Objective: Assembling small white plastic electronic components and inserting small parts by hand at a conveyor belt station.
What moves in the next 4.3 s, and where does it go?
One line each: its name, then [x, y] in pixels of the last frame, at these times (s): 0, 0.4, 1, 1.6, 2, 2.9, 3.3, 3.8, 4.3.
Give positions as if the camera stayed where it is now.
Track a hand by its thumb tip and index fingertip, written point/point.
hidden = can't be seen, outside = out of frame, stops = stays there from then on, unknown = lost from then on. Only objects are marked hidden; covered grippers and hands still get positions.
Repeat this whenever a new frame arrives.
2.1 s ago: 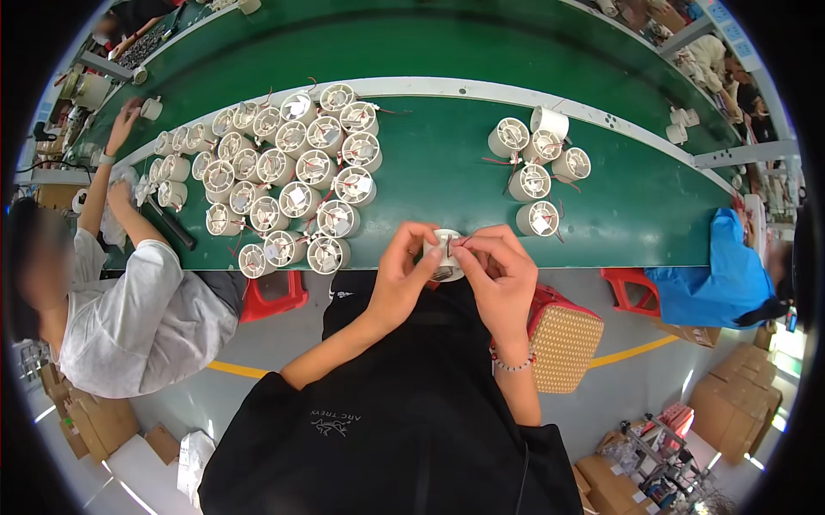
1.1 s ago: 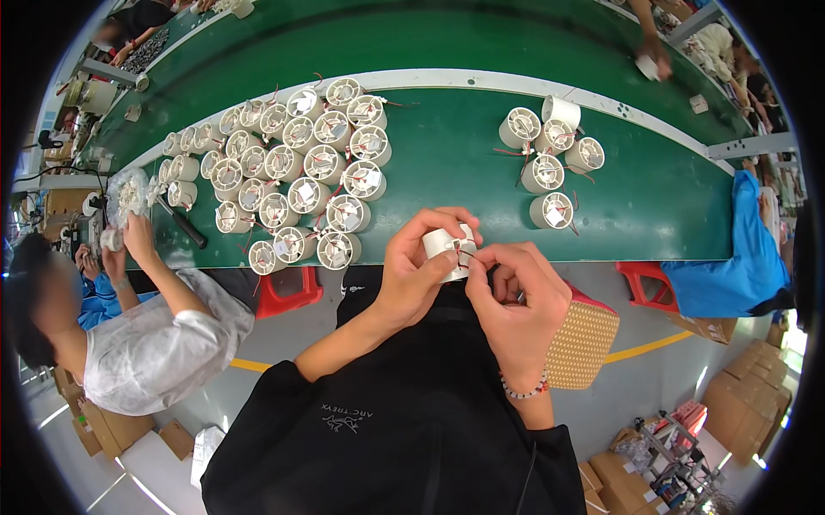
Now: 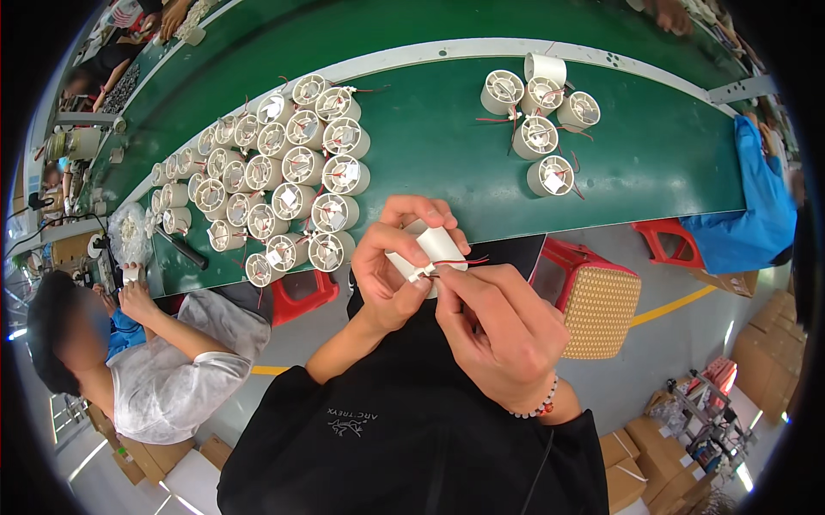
white cylindrical plastic housing with wires: [427, 254] [428, 257] [422, 260] [424, 260] [427, 251] [415, 237] [453, 226] [435, 197] [442, 203]
left hand: [429, 280]/[419, 259] [442, 289]/[424, 269] [441, 291]/[422, 274] [439, 290]/[420, 272] [444, 264]/[437, 231] [431, 242]/[433, 203] [465, 224]/[471, 196] [429, 182]/[438, 161] [431, 187]/[435, 173]
right hand: [457, 281]/[454, 274] [454, 290]/[456, 287] [451, 298]/[450, 295] [448, 299]/[446, 288] [459, 265]/[461, 258] [449, 241]/[432, 230] [468, 196]/[466, 184] [443, 224]/[461, 214] [454, 232]/[465, 227]

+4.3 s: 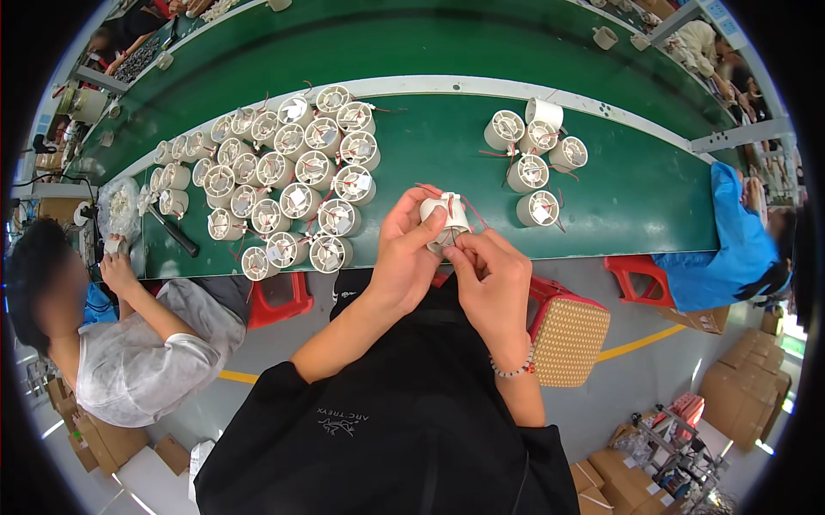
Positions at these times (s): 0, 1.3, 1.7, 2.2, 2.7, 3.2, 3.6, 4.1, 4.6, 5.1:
white cylindrical plastic housing with wires: [445, 220] [310, 49] [291, 52] stops
white cylindrical plastic housing with wires: [504, 130] [504, 130] [504, 130] [447, 191] [455, 270] [458, 267] [454, 262] stops
left hand: [436, 206]/[439, 194] [294, 54]/[302, 48] [476, 139]/[506, 109] [454, 210]/[441, 168] [459, 275]/[455, 246] [456, 260]/[454, 242] [456, 270]/[456, 246] [455, 279]/[454, 253] [466, 276]/[464, 239] [459, 275]/[464, 234]
right hand: [450, 249]/[461, 245] [576, 247]/[577, 234] [559, 151]/[555, 142] [480, 222]/[471, 213] [477, 236]/[466, 222] [484, 264]/[487, 255] [471, 268]/[480, 261] [466, 273]/[475, 269] [476, 266]/[480, 261] [472, 266]/[481, 253]

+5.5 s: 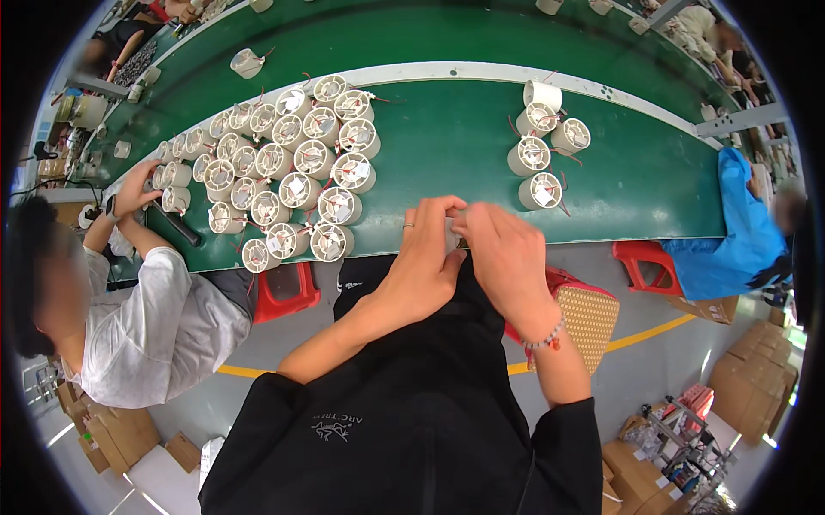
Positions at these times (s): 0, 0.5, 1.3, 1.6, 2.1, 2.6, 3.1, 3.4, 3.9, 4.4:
white cylindrical plastic housing with wires: [452, 233] [442, 201] [436, 199] [449, 203] [451, 203] [459, 238] [448, 180] [403, 52] [323, 23] [323, 23]
white cylindrical plastic housing with wires: [528, 156] [528, 156] [528, 156] [528, 156] [528, 156] [528, 156] [528, 156] [528, 156] [499, 169] [464, 185]
left hand: [453, 254]/[460, 206] [445, 197]/[443, 178] [428, 193]/[435, 172] [462, 224]/[444, 180] [469, 229]/[445, 175] [463, 256]/[465, 209] [450, 202]/[442, 162] [420, 177]/[419, 143] [439, 234]/[452, 210] [457, 192]/[461, 168]
right hand: [465, 236]/[459, 215] [465, 219]/[477, 209] [461, 224]/[470, 215] [478, 213]/[488, 214] [483, 214]/[493, 214] [468, 208]/[452, 196] [457, 205]/[461, 167] [411, 90]/[434, 50] [496, 96]/[504, 73] [464, 205]/[473, 155]

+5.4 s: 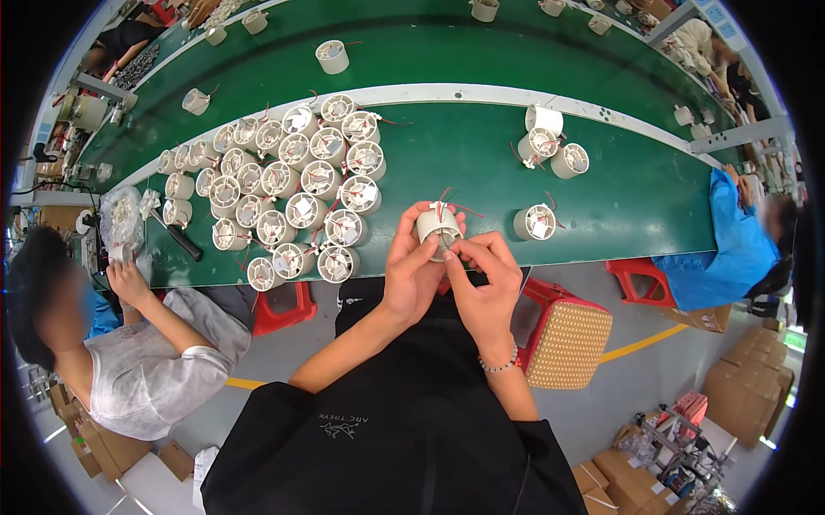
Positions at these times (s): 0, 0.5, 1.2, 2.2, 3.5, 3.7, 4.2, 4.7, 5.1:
white cylindrical plastic housing with wires: [438, 232] [447, 252] [452, 267] [462, 267] [470, 263] [469, 262] [479, 275] [466, 273] [462, 265]
left hand: [435, 234]/[434, 201] [460, 269]/[445, 226] [463, 286]/[455, 244] [462, 259]/[456, 243] [457, 289]/[445, 269] [461, 293]/[448, 277] [465, 311]/[450, 289] [462, 278]/[466, 248] [463, 271]/[469, 227]
right hand: [447, 254]/[454, 244] [474, 226]/[475, 215] [472, 242]/[466, 233] [480, 249]/[486, 241] [479, 292]/[485, 285] [478, 299]/[483, 284] [475, 310]/[489, 304] [489, 284]/[488, 269] [487, 263]/[477, 244]

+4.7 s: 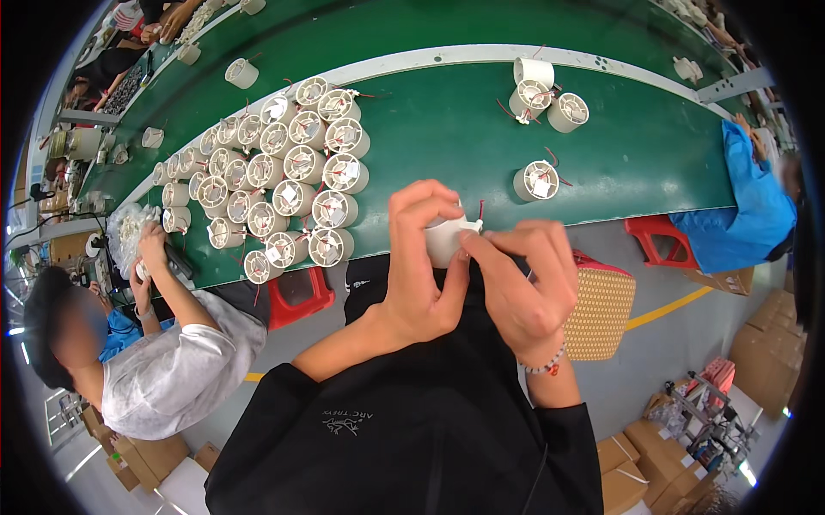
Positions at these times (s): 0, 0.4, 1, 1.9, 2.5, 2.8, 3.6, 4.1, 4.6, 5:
white cylindrical plastic housing with wires: [450, 241] [454, 233] [447, 203] [442, 194] [439, 152] [366, 33] [288, 43] stops
white cylindrical plastic housing with wires: [536, 182] [536, 182] [536, 182] [536, 182] [536, 182] [536, 182] [523, 193] [473, 231] [444, 234] [438, 229]
left hand: [456, 248]/[451, 213] [461, 241]/[462, 192] [435, 195]/[445, 168] [448, 195]/[442, 167] [458, 164]/[445, 125] [373, 39]/[368, 28] [509, 213]/[503, 175] [488, 248]/[486, 208] [458, 227]/[460, 211] [448, 215]/[450, 213]
right hand: [485, 252]/[479, 235] [484, 229]/[469, 209] [462, 226]/[471, 217] [460, 220]/[471, 205] [472, 204]/[469, 180] [498, 211]/[489, 191] [501, 206]/[552, 172] [500, 211]/[501, 193] [473, 229]/[476, 212] [465, 232]/[470, 213]

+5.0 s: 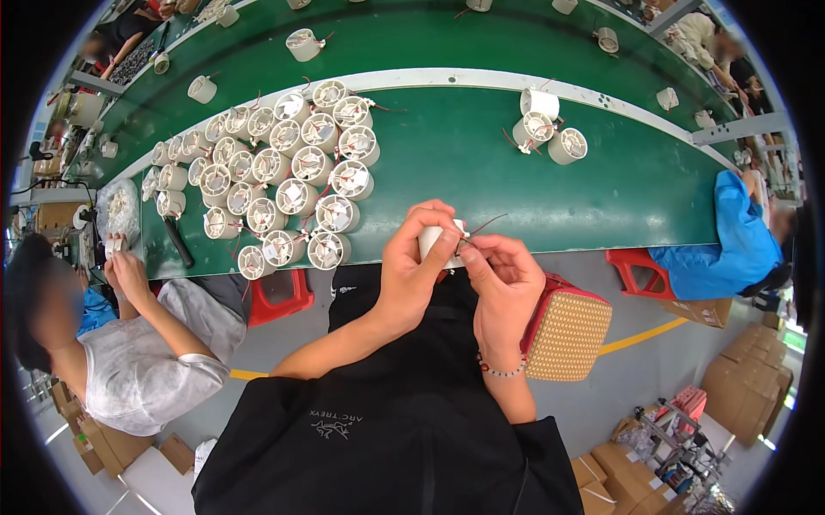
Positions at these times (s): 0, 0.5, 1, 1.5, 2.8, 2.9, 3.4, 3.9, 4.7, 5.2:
white cylindrical plastic housing with wires: [441, 245] [434, 245] [438, 247] [443, 256] [454, 259] [455, 261] [456, 252] stops
left hand: [450, 233]/[452, 231] [440, 228]/[443, 227] [447, 232]/[448, 232] [445, 244]/[454, 242] [458, 240]/[460, 244] [458, 238]/[460, 243] [455, 253]/[455, 223] [456, 267]/[453, 230] stops
right hand: [464, 250]/[470, 233] [462, 250]/[466, 231] [465, 243]/[473, 231] [469, 247]/[475, 241] [473, 250]/[483, 245] [474, 251]/[483, 247] [481, 248]/[487, 243] [468, 260]/[481, 258] stops

